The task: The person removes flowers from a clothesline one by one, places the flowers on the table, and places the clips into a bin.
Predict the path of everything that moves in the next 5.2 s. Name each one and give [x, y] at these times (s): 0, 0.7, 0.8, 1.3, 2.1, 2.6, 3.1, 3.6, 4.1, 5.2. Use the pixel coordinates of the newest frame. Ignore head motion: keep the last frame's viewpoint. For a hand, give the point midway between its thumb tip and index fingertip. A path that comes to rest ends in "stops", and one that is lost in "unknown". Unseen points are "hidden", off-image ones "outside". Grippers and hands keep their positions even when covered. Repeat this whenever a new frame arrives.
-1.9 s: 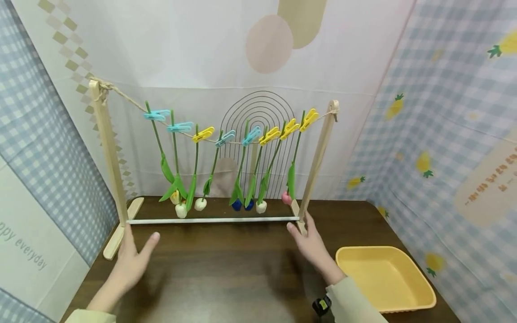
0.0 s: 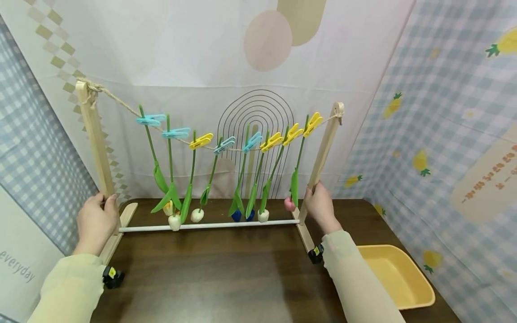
white tulip: [269, 181] [270, 183] [270, 183] [272, 183] [272, 183] [272, 183] [271, 181] [268, 180] [268, 178] [274, 170]
yellow clothespin: [313, 124] [313, 124] [313, 125] [318, 130] stops
left hand: [114, 200] [119, 197] [118, 198] [116, 203] [121, 197] [121, 198] [122, 197] [122, 197] [122, 199] [135, 222]
right hand: [310, 188] [309, 188] [309, 188] [313, 192] [314, 194] [315, 195] [315, 195] [315, 195] [315, 195] [315, 205]

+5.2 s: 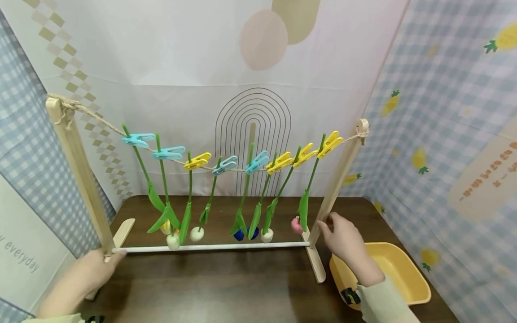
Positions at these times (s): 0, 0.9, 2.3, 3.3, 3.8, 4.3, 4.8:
pink tulip: [306, 192] [306, 192] [306, 192] [310, 206] [309, 206] [306, 208] [305, 213]
yellow clothespin: [330, 144] [330, 144] [330, 144] [328, 149] [329, 154] [326, 156] [335, 149]
left hand: [122, 247] [247, 254] [318, 183] [319, 178] [317, 181] [315, 184] [313, 191]
right hand: [323, 222] [341, 185] [336, 140] [336, 135] [335, 145] [338, 150] [350, 144]

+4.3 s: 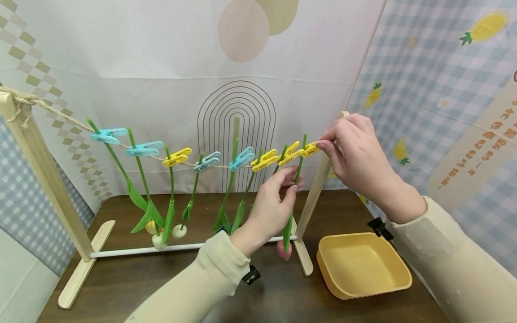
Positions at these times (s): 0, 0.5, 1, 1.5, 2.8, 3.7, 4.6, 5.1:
pink tulip: [292, 202] [291, 209] [269, 223] [227, 255] [150, 312] [147, 312] [144, 314] outside
yellow clothespin: [311, 149] [320, 142] [321, 163] [317, 211] [340, 257] [342, 262] [343, 268] [343, 268]
left hand: [301, 178] [299, 185] [287, 208] [258, 249] [202, 307] [195, 306] [209, 300] [224, 280]
right hand: [323, 142] [335, 136] [328, 166] [322, 212] [342, 256] [346, 263] [343, 259] [323, 240]

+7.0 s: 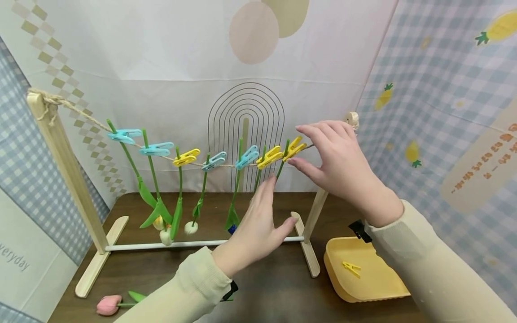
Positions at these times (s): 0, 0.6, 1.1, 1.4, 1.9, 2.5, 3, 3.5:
white tulip: [275, 180] [277, 205] [275, 207] [275, 207] [275, 208] [275, 211] [275, 218] hidden
yellow clothespin: [294, 148] [295, 149] [295, 151] [296, 153] [296, 157] [294, 158] [302, 155] hidden
right hand: [296, 145] [299, 146] [300, 141] [299, 144] [296, 153] [298, 155] [310, 153] unknown

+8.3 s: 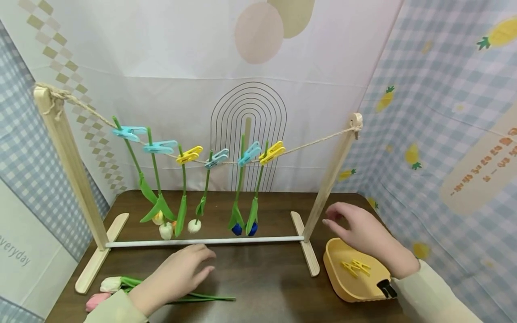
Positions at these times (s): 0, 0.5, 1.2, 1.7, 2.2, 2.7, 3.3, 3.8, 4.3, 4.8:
blue tulip: [256, 195] [256, 195] [256, 195] [256, 195] [266, 205] [265, 215] [266, 220] [261, 224] [251, 227] [238, 236]
yellow clothespin: [272, 153] [272, 153] [272, 153] [270, 155] [270, 160] [272, 167] [273, 172] [286, 163] [292, 176] [296, 189]
left hand: [218, 263] [245, 227] [260, 199] [268, 189] [269, 187] [270, 192] [271, 198] [268, 204] [260, 209] [251, 216]
right hand: [327, 221] [309, 184] [283, 143] [282, 149] [278, 152] [279, 161] [283, 170] [296, 163] [300, 177] [300, 194]

